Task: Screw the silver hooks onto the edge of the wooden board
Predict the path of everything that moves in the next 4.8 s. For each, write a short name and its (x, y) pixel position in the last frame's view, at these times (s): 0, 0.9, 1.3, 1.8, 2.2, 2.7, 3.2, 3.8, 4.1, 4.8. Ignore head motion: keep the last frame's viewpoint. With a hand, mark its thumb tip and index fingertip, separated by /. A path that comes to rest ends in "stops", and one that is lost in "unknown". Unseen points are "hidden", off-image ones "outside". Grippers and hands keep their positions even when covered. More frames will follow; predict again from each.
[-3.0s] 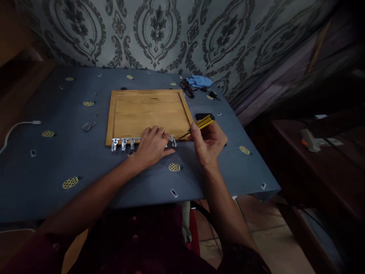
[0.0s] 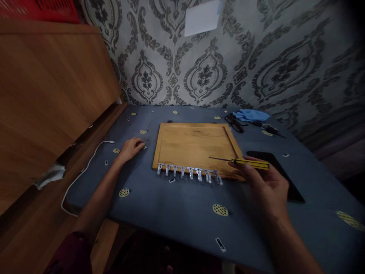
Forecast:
yellow and black screwdriver: (240, 161) (215, 148) (203, 140) stops
silver metal hook: (144, 148) (143, 158) (170, 172) (202, 201) (204, 209) (206, 206) (246, 192) (236, 179) stops
left hand: (144, 144)/(144, 146) (140, 158)/(137, 154) (166, 172)/(162, 163) (195, 204)/(203, 200) (192, 192)/(192, 191) (201, 190)/(187, 198) (219, 182)/(214, 177) (224, 192)/(216, 175) (226, 191)/(218, 175) (226, 188)/(220, 176)
right hand: (240, 162)/(243, 161) (222, 145)/(227, 145) (216, 151)/(219, 149) (191, 193)/(189, 200) (193, 202)/(193, 211) (199, 213)/(196, 214) (237, 197)/(234, 202) (231, 181)/(228, 190) (230, 181)/(229, 191) (231, 180)/(231, 191)

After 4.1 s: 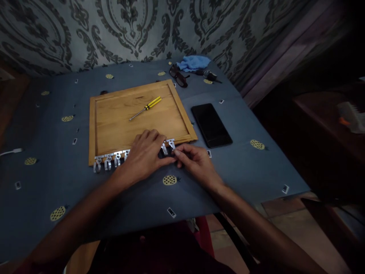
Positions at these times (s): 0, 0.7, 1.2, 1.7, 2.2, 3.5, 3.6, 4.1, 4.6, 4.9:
left hand: (173, 157)/(165, 144) (173, 154)/(167, 144) (173, 153)/(165, 144) (172, 153)/(166, 145) (170, 153)/(167, 145) (170, 153)/(165, 142) (167, 150)/(162, 139) (171, 156)/(164, 144) (173, 155)/(166, 144) (173, 153)/(167, 144)
right hand: (171, 149)/(173, 159) (170, 150)/(174, 158) (169, 150)/(174, 158) (172, 150)/(174, 160) (174, 150)/(174, 160) (183, 153)/(169, 149) stops

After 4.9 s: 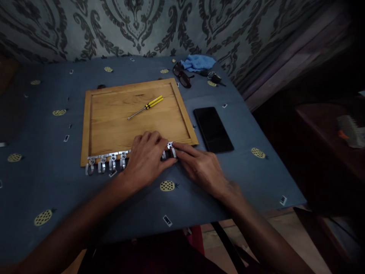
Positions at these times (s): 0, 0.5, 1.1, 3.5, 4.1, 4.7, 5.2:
small screw: (70, 127) (70, 127) (70, 127) hidden (174, 139) (167, 143) (167, 144)
left hand: (172, 157)/(167, 147) (172, 157)/(167, 147) (174, 158)/(168, 148) (174, 156)/(168, 139) (173, 156)/(167, 145) stops
right hand: (180, 155)/(169, 151) (183, 156)/(171, 150) (188, 156)/(177, 152) (78, 104)/(74, 106) (174, 140)/(176, 136) (167, 145)/(169, 137) (165, 146)/(166, 136)

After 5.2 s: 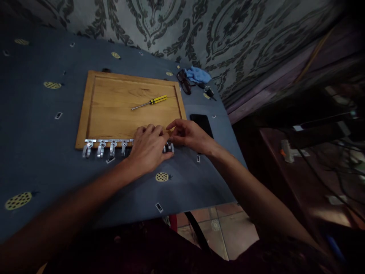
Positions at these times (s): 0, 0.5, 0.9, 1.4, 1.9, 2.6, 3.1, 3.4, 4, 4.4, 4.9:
yellow and black screwdriver: (151, 102) (151, 102) (151, 102) (151, 102) (168, 93) (203, 123) (199, 126) (198, 126) (197, 125) (204, 124) (201, 125)
right hand: (166, 140)/(168, 131) (165, 139)/(169, 134) (172, 127)/(172, 127) (155, 91)/(162, 101) (168, 81)/(166, 83) (210, 108)/(196, 104) (201, 114)/(193, 117) (198, 114)/(189, 114) (184, 116)/(189, 116) (195, 116)/(195, 116) (189, 117)/(191, 119)

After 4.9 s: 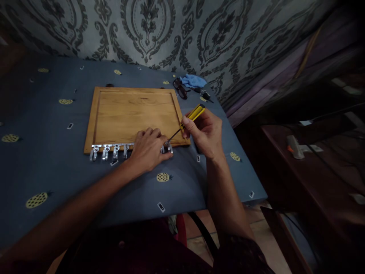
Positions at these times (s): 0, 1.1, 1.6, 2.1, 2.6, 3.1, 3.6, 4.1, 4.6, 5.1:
right hand: (179, 118)/(184, 121) (178, 125)/(182, 121) (176, 125)/(177, 122) (174, 127)/(177, 120) (179, 120)/(183, 120) (178, 119)/(181, 121) (174, 122)/(180, 123) (173, 125)/(178, 126) (179, 126)/(188, 99) (172, 124)/(184, 117)

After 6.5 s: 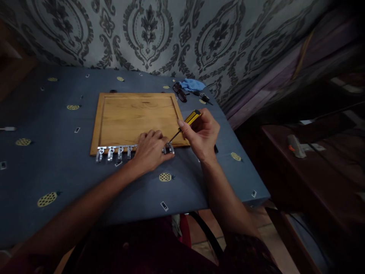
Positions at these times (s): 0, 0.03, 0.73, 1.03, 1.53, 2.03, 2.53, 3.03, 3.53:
right hand: (174, 121)/(190, 126) (173, 121)/(189, 126) (177, 128)/(179, 125) (171, 125)/(186, 125) (171, 125)/(183, 124) (174, 121)/(186, 125) (174, 121)/(185, 125) (177, 122)/(178, 123) (176, 125)/(178, 121)

